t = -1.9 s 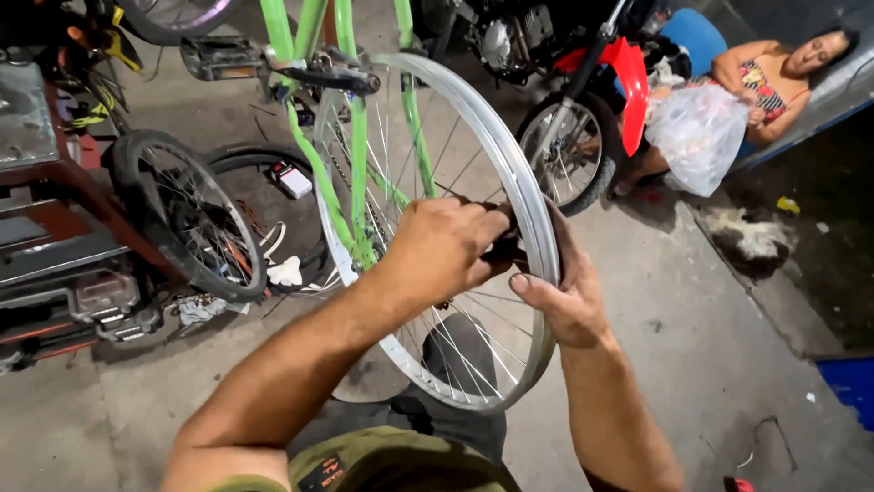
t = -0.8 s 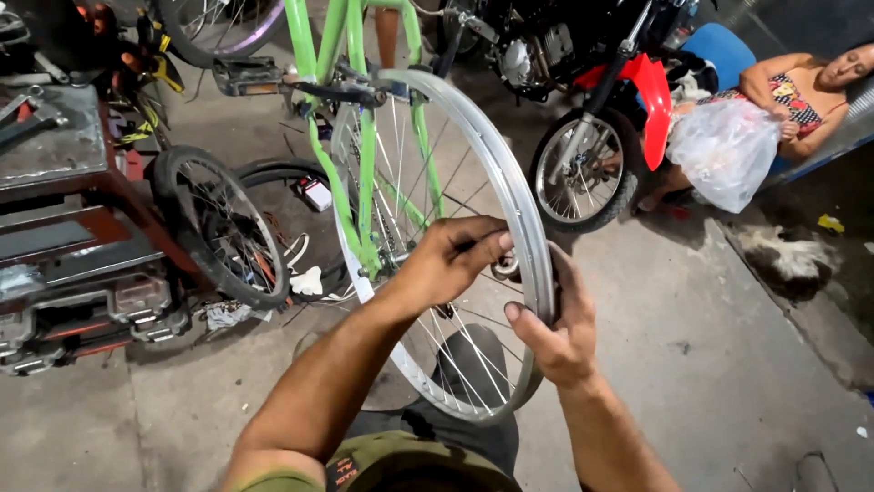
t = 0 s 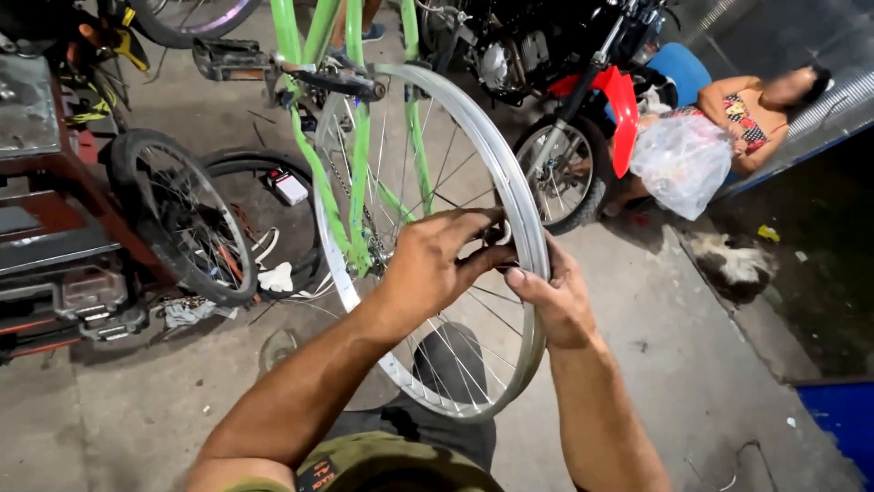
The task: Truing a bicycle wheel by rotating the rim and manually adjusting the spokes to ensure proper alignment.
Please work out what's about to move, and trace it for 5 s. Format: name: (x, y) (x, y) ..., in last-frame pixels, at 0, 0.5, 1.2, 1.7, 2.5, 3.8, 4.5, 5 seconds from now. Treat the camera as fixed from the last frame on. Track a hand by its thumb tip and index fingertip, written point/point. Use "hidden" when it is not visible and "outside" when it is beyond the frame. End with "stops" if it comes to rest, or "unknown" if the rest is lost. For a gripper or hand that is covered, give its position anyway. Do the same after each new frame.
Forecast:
silver bicycle wheel without tire: (430, 243) (459, 241) (464, 240) (460, 247) (439, 239) (458, 239) (442, 247) (430, 246)
small round metal spoke wrench: (496, 232) (496, 232) (501, 251) (512, 283) (491, 217) (493, 241) (503, 266) (486, 226)
left hand: (513, 255)/(502, 221) (494, 225)/(502, 209) (502, 237)/(513, 226) (535, 303)/(531, 265) (500, 238)/(496, 204) (502, 247)/(498, 218) (521, 297)/(519, 247) (501, 249)/(484, 204)
right hand: (500, 270)/(506, 219) (500, 281)/(527, 213) (499, 294)/(532, 231) (505, 260)/(486, 194) (499, 271)/(505, 220) (494, 288)/(513, 219) (512, 241)/(514, 174) (497, 260)/(502, 219)

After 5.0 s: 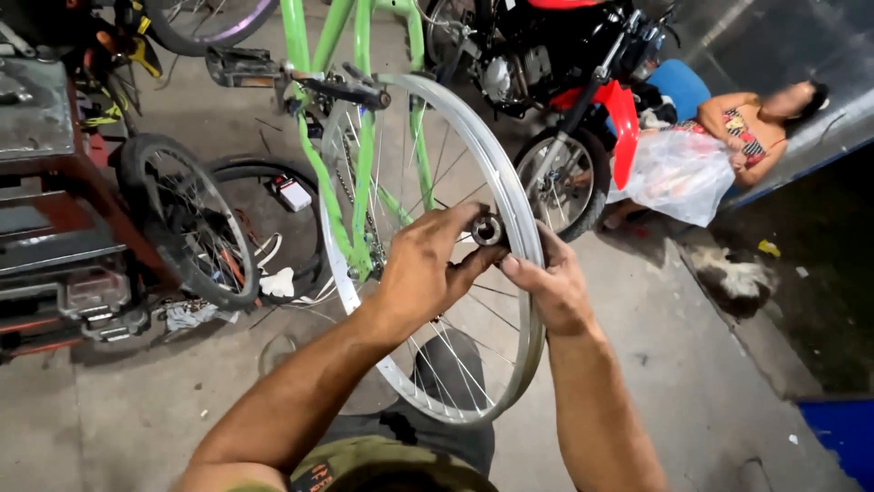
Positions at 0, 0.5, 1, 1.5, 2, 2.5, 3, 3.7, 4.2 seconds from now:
silver bicycle wheel without tire: (432, 249) (438, 247) (452, 242) (452, 248) (449, 252) (428, 244) (441, 247) (449, 249) (445, 253)
small round metal spoke wrench: (486, 230) (495, 234) (490, 252) (495, 262) (488, 281) (488, 227) (487, 244) (476, 254) (489, 260)
left hand: (501, 252)/(485, 209) (507, 262)/(499, 219) (500, 229)/(503, 239) (515, 241)/(524, 233) (501, 306)/(504, 263) (504, 246)/(491, 213) (494, 257)/(497, 223) (476, 257)/(476, 232) (505, 291)/(500, 244)
right hand: (497, 264)/(502, 224) (499, 276)/(509, 239) (484, 286)/(511, 225) (495, 298)/(522, 241) (486, 264)/(485, 193) (498, 257)/(500, 227) (482, 286)/(508, 225) (483, 284)/(495, 243) (481, 300)/(487, 264)

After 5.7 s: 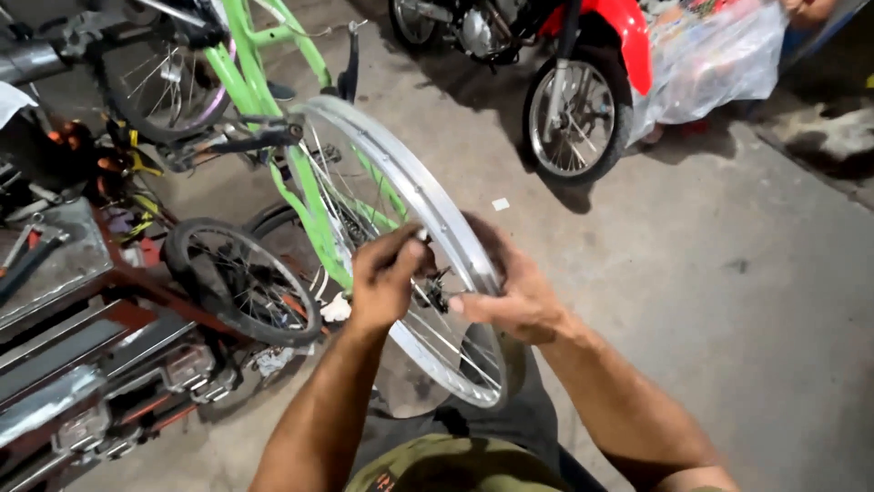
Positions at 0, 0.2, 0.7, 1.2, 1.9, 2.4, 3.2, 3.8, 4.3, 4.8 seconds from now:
silver bicycle wheel without tire: (400, 253) (409, 253) (401, 253) (391, 260) (380, 256) (374, 258) (388, 258) (373, 268) (378, 264) (388, 263)
small round metal spoke wrench: (422, 238) (440, 245) (439, 253) (443, 293) (406, 227) (412, 229) (420, 243) (420, 276) (416, 232) (422, 252)
left hand: (421, 243)/(431, 233) (445, 229)/(447, 240) (439, 255)/(441, 230) (476, 319)/(459, 265) (419, 249)/(410, 209) (416, 241)/(416, 214) (415, 237)/(419, 223) (433, 291)/(413, 259) (433, 250)/(412, 216) (422, 253)/(428, 237)
right hand: (444, 316)/(443, 213) (439, 313)/(448, 223) (456, 311)/(463, 232) (422, 280)/(413, 212) (469, 296)/(469, 277) (443, 306)/(445, 189) (438, 318)/(444, 217) (406, 281)/(398, 215) (445, 290)/(437, 225) (430, 315)/(447, 224)

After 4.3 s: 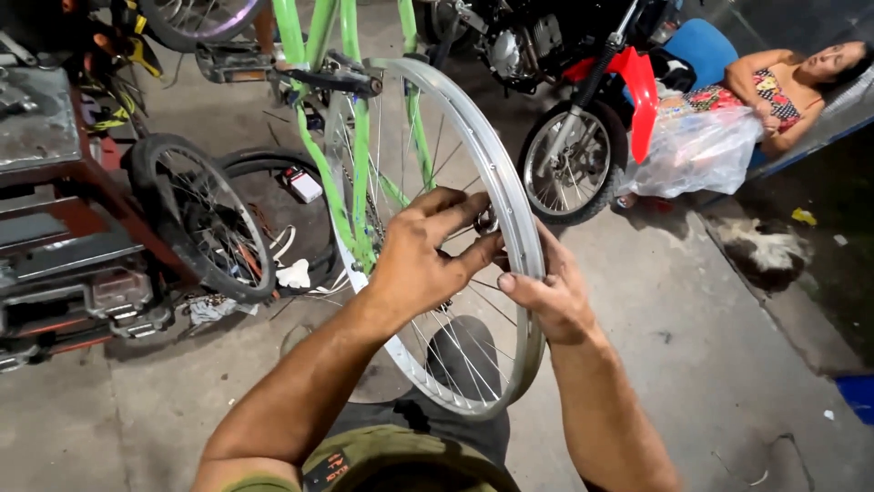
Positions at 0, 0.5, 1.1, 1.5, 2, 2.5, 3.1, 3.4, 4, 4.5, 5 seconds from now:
silver bicycle wheel without tire: (434, 239) (449, 241) (444, 244) (435, 245) (434, 237) (449, 236) (464, 232) (461, 235) (462, 235) (465, 245) (461, 242)
small round metal spoke wrench: (485, 219) (475, 240) (492, 249) (501, 271) (475, 221) (484, 221) (478, 240) (472, 247) (475, 244) (497, 295) (480, 228)
left hand: (496, 241)/(485, 202) (478, 241)/(484, 227) (504, 254)/(499, 217) (516, 259)/(516, 237) (488, 241)/(476, 198) (497, 241)/(482, 193) (480, 246)/(475, 215) (489, 224)/(485, 228) (475, 252)/(483, 233) (517, 323)/(517, 281) (491, 246)/(482, 198)
right hand: (499, 283)/(501, 218) (478, 303)/(512, 221) (500, 292)/(528, 219) (511, 279)/(525, 196) (483, 271)/(487, 200) (488, 280)/(499, 216) (494, 295)/(517, 190) (491, 307)/(519, 225) (491, 301)/(528, 230) (480, 267)/(471, 186) (479, 294)/(485, 236)

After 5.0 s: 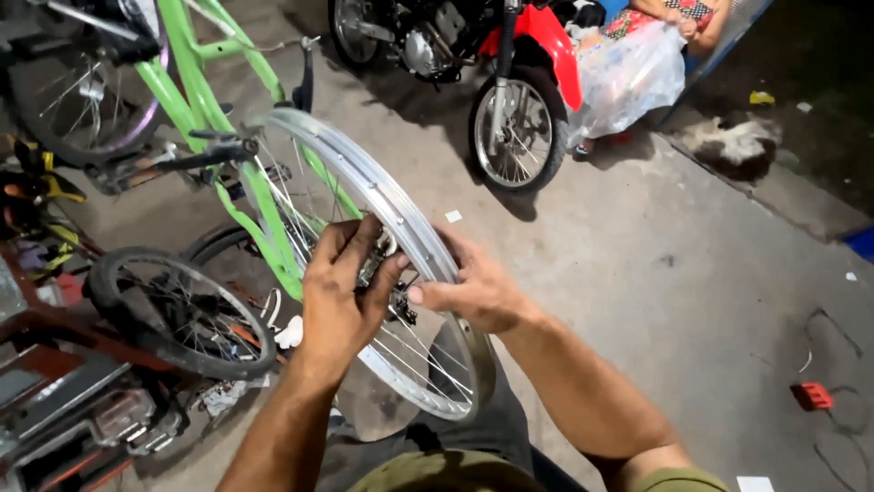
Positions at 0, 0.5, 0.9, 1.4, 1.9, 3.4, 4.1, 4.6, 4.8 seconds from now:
silver bicycle wheel without tire: (366, 265) (374, 261) (379, 258) (379, 256) (382, 264) (382, 272) (388, 260) (386, 261) (383, 267)
small round metal spoke wrench: (386, 243) (391, 249) (390, 248) (395, 268) (406, 264) (396, 253) (404, 268) (394, 261) (408, 263)
left hand: (403, 256)/(377, 215) (416, 266)/(395, 235) (398, 261)/(392, 241) (408, 266)/(392, 228) (413, 255)/(416, 256) (417, 272)/(408, 249) (429, 275)/(402, 244) (390, 268)/(398, 254) (426, 250)/(422, 281)
right hand: (397, 309)/(392, 250) (415, 313)/(407, 250) (422, 311)/(409, 219) (417, 312)/(422, 226) (426, 345)/(436, 240) (425, 327)/(413, 222) (428, 327)/(432, 226) (424, 327)/(439, 235) (436, 338)/(448, 241)

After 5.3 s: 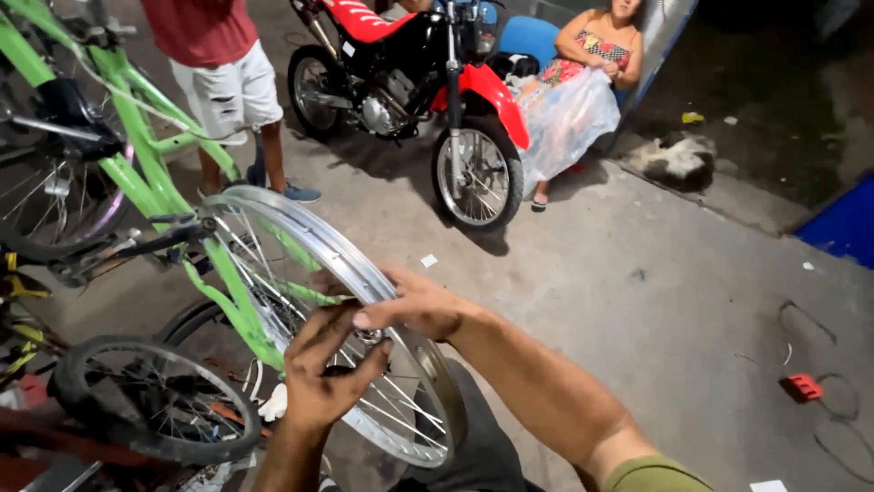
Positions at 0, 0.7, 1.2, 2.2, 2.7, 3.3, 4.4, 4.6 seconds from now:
silver bicycle wheel without tire: (333, 325) (338, 318) (339, 329) (355, 341) (324, 322) (333, 329) (354, 329) (356, 331)
small round metal spoke wrench: (370, 332) (344, 303) (352, 310) (368, 323) (334, 310) (350, 298) (350, 313) (358, 314)
left hand: (386, 342)/(362, 308) (351, 319)/(338, 299) (341, 310)/(323, 293) (374, 333)/(367, 308) (354, 328)/(325, 294) (371, 312)/(353, 299) (349, 312)/(352, 294) (371, 289)/(380, 304)
right hand: (359, 325)/(312, 280) (388, 349)/(364, 276) (395, 365)/(382, 289) (397, 368)/(372, 284) (338, 363)/(340, 316) (365, 352)/(348, 279) (378, 359)/(380, 275) (386, 372)/(382, 289)

